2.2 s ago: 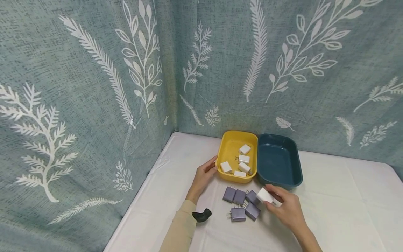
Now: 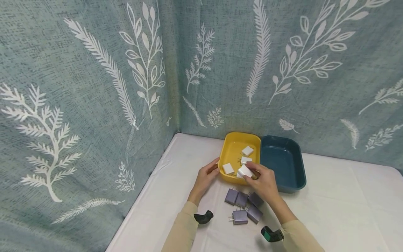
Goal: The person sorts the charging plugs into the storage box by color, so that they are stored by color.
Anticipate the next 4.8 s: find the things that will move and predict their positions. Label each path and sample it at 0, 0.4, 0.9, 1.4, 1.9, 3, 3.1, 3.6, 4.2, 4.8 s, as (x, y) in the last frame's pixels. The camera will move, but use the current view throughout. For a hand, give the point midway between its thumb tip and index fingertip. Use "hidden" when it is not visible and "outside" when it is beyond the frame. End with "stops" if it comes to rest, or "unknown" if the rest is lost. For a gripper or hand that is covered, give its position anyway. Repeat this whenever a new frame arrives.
white charging plug: (246, 172) (244, 167) (241, 162) (238, 159) (234, 162) stops
right hand: (236, 169) (234, 165) (231, 160) (228, 157) (229, 153) (235, 161) (236, 162) (239, 168) (240, 174) (241, 180)

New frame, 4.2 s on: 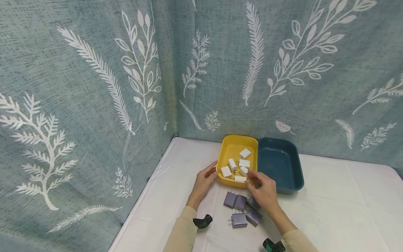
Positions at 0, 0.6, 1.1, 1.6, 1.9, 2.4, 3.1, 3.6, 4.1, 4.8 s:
purple charging plug: (254, 203) (254, 203) (254, 203) (254, 203) (254, 202) (255, 203) (257, 203) (256, 203) (256, 201) (257, 194)
right hand: (238, 176) (239, 182) (241, 188) (243, 191) (244, 194) (247, 197) (249, 200) (249, 200) (249, 198) (251, 192)

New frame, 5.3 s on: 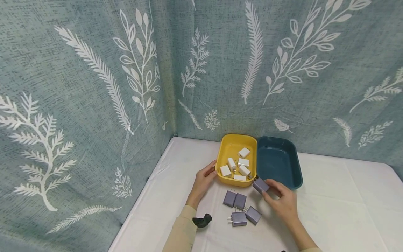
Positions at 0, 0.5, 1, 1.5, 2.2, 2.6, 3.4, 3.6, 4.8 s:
purple charging plug: (261, 185) (265, 181) (269, 175) (271, 172) (272, 180) stops
right hand: (255, 185) (258, 179) (262, 175) (264, 173) (266, 170) (263, 176) (260, 183) (258, 186) (247, 199)

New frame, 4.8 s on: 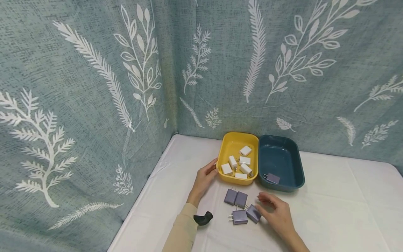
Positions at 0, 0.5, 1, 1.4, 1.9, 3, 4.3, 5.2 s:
purple charging plug: (254, 213) (254, 213) (254, 213) (254, 212) (254, 212) (260, 202) (274, 182) (283, 179)
right hand: (247, 198) (246, 202) (244, 206) (244, 208) (245, 209) (252, 200) (266, 182) (275, 178)

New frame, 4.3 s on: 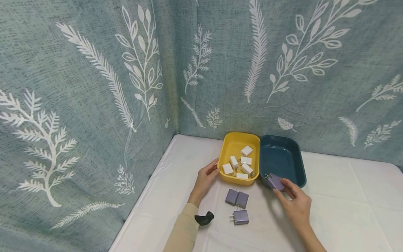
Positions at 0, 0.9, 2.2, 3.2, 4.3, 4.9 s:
purple charging plug: (276, 183) (284, 179) (291, 181) stops
right hand: (268, 183) (276, 178) (277, 179) (273, 184) (255, 193) (249, 197)

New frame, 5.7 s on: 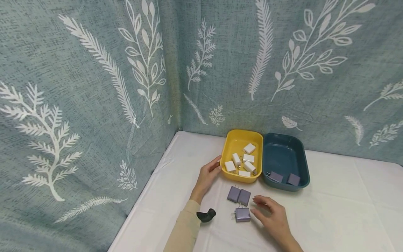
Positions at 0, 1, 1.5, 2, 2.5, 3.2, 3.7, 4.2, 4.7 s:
right hand: (243, 202) (236, 209) (236, 210) (236, 211) (236, 211) (236, 211) (236, 210) (237, 209) (239, 208)

